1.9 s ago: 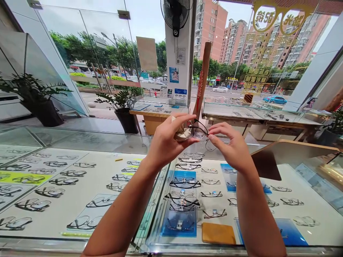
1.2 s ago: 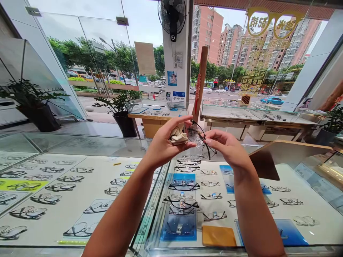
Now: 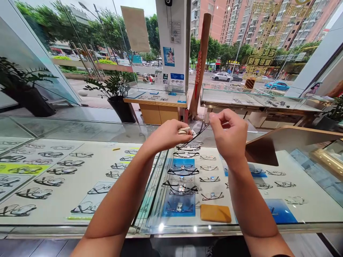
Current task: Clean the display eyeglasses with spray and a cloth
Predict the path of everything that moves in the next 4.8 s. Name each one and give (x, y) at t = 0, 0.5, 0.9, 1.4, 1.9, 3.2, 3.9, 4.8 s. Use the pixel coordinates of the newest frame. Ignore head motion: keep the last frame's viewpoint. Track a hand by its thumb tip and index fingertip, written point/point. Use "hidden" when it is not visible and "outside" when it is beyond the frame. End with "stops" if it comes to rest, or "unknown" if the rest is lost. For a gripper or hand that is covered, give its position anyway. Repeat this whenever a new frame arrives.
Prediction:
thin round-rimmed eyeglasses: (195, 134) (193, 148) (187, 149) stops
black-framed eyeglasses: hidden hidden hidden (188, 156) (188, 154) (196, 117) (186, 109) (185, 105)
beige cleaning cloth: (184, 131) (188, 153) hidden hidden hidden (175, 118) (167, 117) (169, 114)
left hand: (194, 135)/(190, 137) (185, 163)/(186, 159) (183, 163)/(184, 161) (184, 154)/(186, 151) (186, 153)/(187, 152) (197, 120)/(192, 124) (185, 107)/(182, 112) (186, 108)/(184, 111)
right hand: (209, 116)/(212, 130) (213, 119)/(213, 118) (211, 122)/(208, 117) (212, 123)/(211, 120) (215, 124)/(215, 123) (202, 118)/(202, 120) (211, 117)/(212, 123) (195, 128)/(187, 114)

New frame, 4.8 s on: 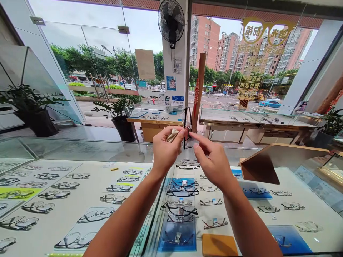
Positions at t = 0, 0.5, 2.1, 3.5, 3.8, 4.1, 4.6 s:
black-framed eyeglasses: (186, 128) (192, 131) (211, 158) (202, 173) (199, 175) (194, 179) (205, 170)
beige cleaning cloth: (173, 135) (178, 136) (135, 182) (126, 193) stops
small spray bottle: (157, 161) (157, 161) (157, 161) (178, 170) (183, 170) (182, 171) (186, 176)
left hand: (187, 130)/(185, 132) (190, 134)/(189, 137) (142, 174)/(139, 167) (172, 156)/(181, 171) (186, 166)/(187, 172) (186, 167)/(185, 172) (194, 174)/(191, 176)
right hand: (195, 146)/(188, 134) (207, 138)/(210, 122) (208, 164)/(202, 162) (200, 173)/(193, 178) (196, 177)/(189, 185) (192, 181)/(186, 191) (204, 168)/(194, 173)

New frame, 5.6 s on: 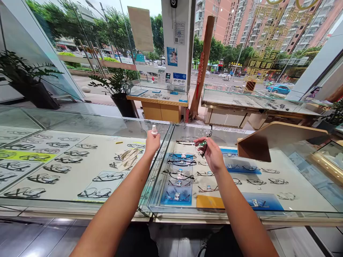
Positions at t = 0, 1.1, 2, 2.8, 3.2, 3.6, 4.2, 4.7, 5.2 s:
black-framed eyeglasses: (205, 141) (205, 142) (204, 144) (203, 143) (204, 141) (196, 143) (195, 147) stops
beige cleaning cloth: (129, 158) (131, 156) (117, 156) (177, 135) (201, 133) (193, 139) (186, 143) (189, 142) (193, 139)
left hand: (159, 135)/(157, 132) (137, 158)/(130, 156) (120, 141)/(119, 146) (170, 117)/(172, 118) (192, 127)/(196, 127) (193, 138)/(189, 136) (190, 141)/(191, 144) (195, 142)/(193, 145) (195, 143)/(194, 144)
right hand: (206, 139)/(199, 141) (206, 140)/(200, 141) (203, 141)/(197, 143) (203, 141)/(195, 145) (203, 140)/(195, 144) (196, 144)/(189, 152) (196, 147)/(191, 156) (193, 149)/(189, 159) (195, 146)/(190, 155)

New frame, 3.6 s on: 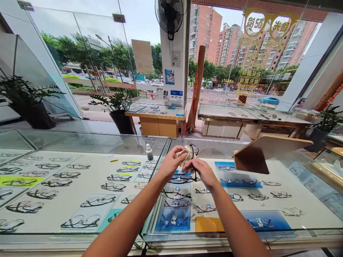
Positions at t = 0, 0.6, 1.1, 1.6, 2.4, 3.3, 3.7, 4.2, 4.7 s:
black-framed eyeglasses: (192, 158) (191, 163) (189, 164) (190, 162) (204, 153) (199, 156) stops
beige cleaning cloth: (186, 156) (184, 161) (187, 160) (190, 156) (190, 165) (192, 168) (189, 167) (191, 168) (193, 169)
left hand: (188, 154)/(186, 151) (185, 157)/(187, 159) (190, 157)/(190, 161) (191, 158)/(190, 159) (187, 152)/(190, 161) (199, 165)/(197, 166) (194, 158)/(195, 162) (196, 159)/(196, 158) (195, 161)/(198, 163)
right hand: (192, 160)/(186, 168) (192, 163)/(188, 172) (189, 165)/(186, 175) (191, 162)/(187, 171) (207, 152)/(200, 155) (197, 155)/(188, 155) (194, 158)/(186, 156) (195, 156)/(191, 160) (197, 155)/(193, 156)

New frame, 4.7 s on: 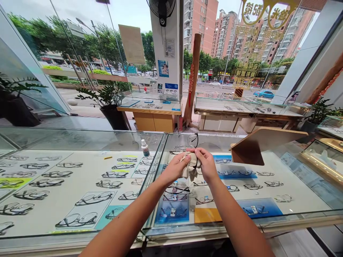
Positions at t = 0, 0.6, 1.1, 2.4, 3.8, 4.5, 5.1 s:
black-framed eyeglasses: (195, 151) (194, 151) (194, 151) (193, 149) (203, 148) (186, 158) (187, 158)
beige cleaning cloth: (191, 163) (188, 161) (188, 162) (188, 162) (187, 161) (188, 152) (186, 152)
left hand: (193, 156)/(196, 158) (191, 154)/(195, 154) (193, 156)/(195, 154) (191, 153)/(194, 154) (183, 146)/(187, 152) (185, 149)/(184, 153) (187, 150)/(184, 153)
right hand: (195, 150)/(190, 151) (193, 151)/(193, 155) (193, 152)/(192, 155) (192, 153)/(191, 154) (203, 148)/(202, 148) (185, 160)/(182, 164) (185, 160)/(182, 164)

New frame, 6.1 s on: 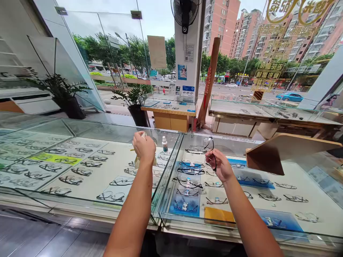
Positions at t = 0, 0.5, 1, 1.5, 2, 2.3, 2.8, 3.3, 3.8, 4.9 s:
black-framed eyeglasses: (211, 151) (210, 152) (211, 151) (210, 152) (211, 152) (211, 151) (209, 141) (207, 131) (207, 117) (208, 117)
small spray bottle: (165, 143) (164, 143) (183, 144) (178, 145) (166, 143) (165, 143) (168, 142) hidden hidden hidden
left hand: (145, 138)/(145, 134) (169, 143)/(164, 140) (189, 143)/(185, 145) (181, 137)/(180, 148) (170, 144)/(168, 142) (170, 144)/(162, 139) (211, 153)/(211, 128) (205, 140)/(203, 120) (202, 124)/(191, 109) (202, 122)/(190, 105)
right hand: (212, 151)/(211, 155) (212, 152)/(210, 156) (213, 151)/(211, 155) (212, 151)/(211, 155) (213, 151)/(211, 154) (214, 151)/(213, 155) (219, 141)/(219, 148) (217, 129)/(215, 139) (218, 128)/(224, 115) (219, 126)/(227, 113)

